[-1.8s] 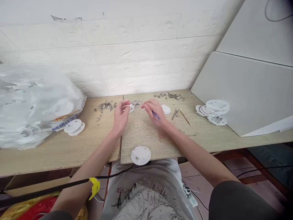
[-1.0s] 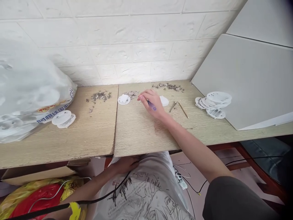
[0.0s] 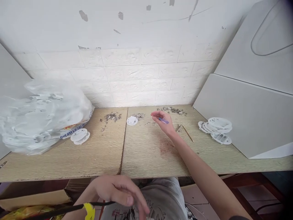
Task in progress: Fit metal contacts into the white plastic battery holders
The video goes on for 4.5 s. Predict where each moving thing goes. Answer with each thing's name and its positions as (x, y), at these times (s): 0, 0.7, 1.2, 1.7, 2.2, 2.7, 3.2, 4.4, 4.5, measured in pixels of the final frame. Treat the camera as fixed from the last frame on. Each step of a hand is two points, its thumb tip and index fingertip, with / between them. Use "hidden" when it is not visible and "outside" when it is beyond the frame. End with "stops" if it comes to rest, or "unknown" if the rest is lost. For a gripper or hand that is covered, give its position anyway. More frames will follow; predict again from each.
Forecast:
white round plastic battery holder: (132, 121) (134, 120) (134, 116) (136, 120) (141, 125) (143, 126) (143, 125) (142, 123) (142, 123)
small purple-handled screwdriver: (162, 120) (158, 111) (147, 122) (148, 118) (146, 122) (146, 126) stops
left hand: (134, 198)/(149, 209) (134, 121)/(133, 115) (130, 113)/(134, 112) (136, 117)/(138, 117) (144, 124)/(141, 115) (147, 122)/(146, 124) (148, 124)/(145, 124) (146, 122)/(145, 124) (146, 122)/(145, 124)
right hand: (152, 117)/(152, 115) (157, 114)/(154, 117) (149, 122)/(148, 122) (152, 121)/(151, 121) (149, 122)/(147, 122) (147, 122)/(145, 124) stops

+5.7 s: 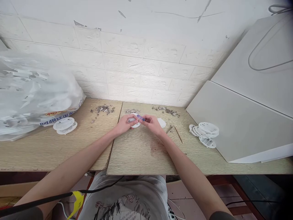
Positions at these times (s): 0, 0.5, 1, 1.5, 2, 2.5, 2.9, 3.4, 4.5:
small purple-handled screwdriver: (141, 118) (144, 114) (144, 115) (145, 115) (144, 115) (140, 121) (151, 114) (160, 114) (156, 118)
left hand: (141, 121)/(138, 122) (141, 124)/(139, 115) (144, 127)/(144, 120) (145, 126)/(145, 121) (145, 125)/(145, 119) (144, 127)/(144, 121) (140, 118)/(143, 117) (135, 112)/(140, 113) (137, 114)/(140, 116)
right hand: (139, 120)/(139, 121) (142, 116)/(142, 118) (144, 117)/(145, 119) (143, 117)/(146, 119) (143, 117)/(146, 121) (144, 121)/(143, 125) (148, 113)/(144, 118) (147, 112)/(146, 115) (165, 103)/(156, 113)

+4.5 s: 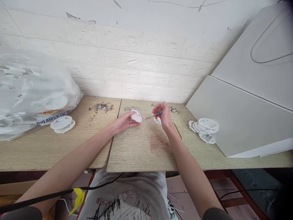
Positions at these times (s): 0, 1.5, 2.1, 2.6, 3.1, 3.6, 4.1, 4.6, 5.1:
white round plastic battery holder: (136, 116) (129, 115) (129, 115) (129, 116) (130, 116) (130, 116) (130, 117) (130, 119) (129, 116)
small purple-handled screwdriver: (156, 115) (146, 117) (145, 120) (147, 120) (145, 119) (144, 121) stops
left hand: (136, 112)/(139, 113) (128, 106)/(134, 113) (129, 107)/(133, 116) (130, 108)/(133, 116) (132, 109)/(133, 116) (129, 107)/(132, 119) (130, 108)/(131, 118) (133, 112)/(134, 118) unknown
right hand: (164, 99)/(155, 110) (147, 115)/(143, 116) (145, 120)/(144, 126) (146, 118)/(146, 126) (148, 119)/(145, 124) (144, 121)/(143, 125) stops

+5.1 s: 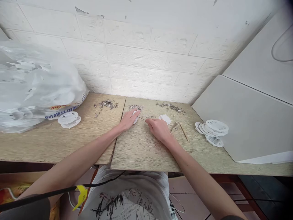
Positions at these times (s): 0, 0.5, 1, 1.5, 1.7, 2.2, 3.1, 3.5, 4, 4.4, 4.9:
white round plastic battery holder: (134, 114) (134, 111) (136, 117) (140, 118) (138, 119) (134, 130) (129, 134) (129, 135) (131, 131) stops
small purple-handled screwdriver: (146, 120) (152, 116) (155, 117) (154, 117) (154, 117) (154, 118) (153, 120) (154, 113) (165, 112) (164, 113) (180, 110)
right hand: (149, 122)/(147, 125) (154, 117)/(152, 121) (156, 116)/(155, 121) (156, 116)/(155, 122) (155, 117)/(155, 122) (155, 117)/(155, 122) (151, 120)/(151, 125) (156, 114)/(154, 117) (165, 111)/(165, 108) (165, 112)/(165, 111) (172, 109)/(174, 110)

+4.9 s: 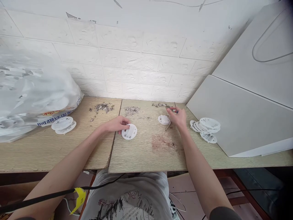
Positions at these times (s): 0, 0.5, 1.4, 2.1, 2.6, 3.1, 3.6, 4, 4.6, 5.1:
white round plastic battery holder: (129, 131) (129, 132) (134, 128) (135, 124) (135, 123) stops
small purple-handled screwdriver: (174, 110) (171, 115) (156, 118) (146, 121) stops
left hand: (131, 129)/(131, 130) (132, 129)/(131, 130) (136, 125)/(136, 123) (136, 121)/(137, 120) (134, 120)/(138, 120) (134, 120)/(139, 120) (136, 121)/(139, 121) (137, 121)/(140, 122) (137, 123)/(141, 122) (139, 126)/(141, 122)
right hand: (167, 110)/(169, 110) (169, 115)/(168, 114) (149, 116)/(147, 115) (137, 122)/(136, 121) (138, 122)/(137, 122) (138, 122)/(138, 122) (139, 122)/(140, 125) stops

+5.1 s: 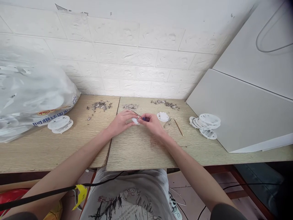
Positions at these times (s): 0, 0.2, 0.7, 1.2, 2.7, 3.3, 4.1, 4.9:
white round plastic battery holder: (136, 121) (135, 120) (135, 126) (136, 125) (135, 124) (132, 114) (129, 115) (130, 117)
small purple-handled screwdriver: (143, 118) (147, 112) (142, 117) (140, 119) (142, 115) (146, 115) (144, 117) (144, 120)
left hand: (137, 124)/(139, 119) (137, 122)/(138, 118) (137, 118)/(138, 121) (138, 118)/(138, 120) (139, 120)/(139, 119) (129, 107)/(134, 110) (128, 107)/(132, 112) (134, 112)/(134, 114)
right hand: (137, 119)/(139, 121) (142, 114)/(143, 116) (138, 118)/(139, 119) (139, 119)/(139, 120) (138, 119)/(140, 119) (143, 112)/(141, 116) (143, 118)/(141, 119) (145, 120)/(143, 123)

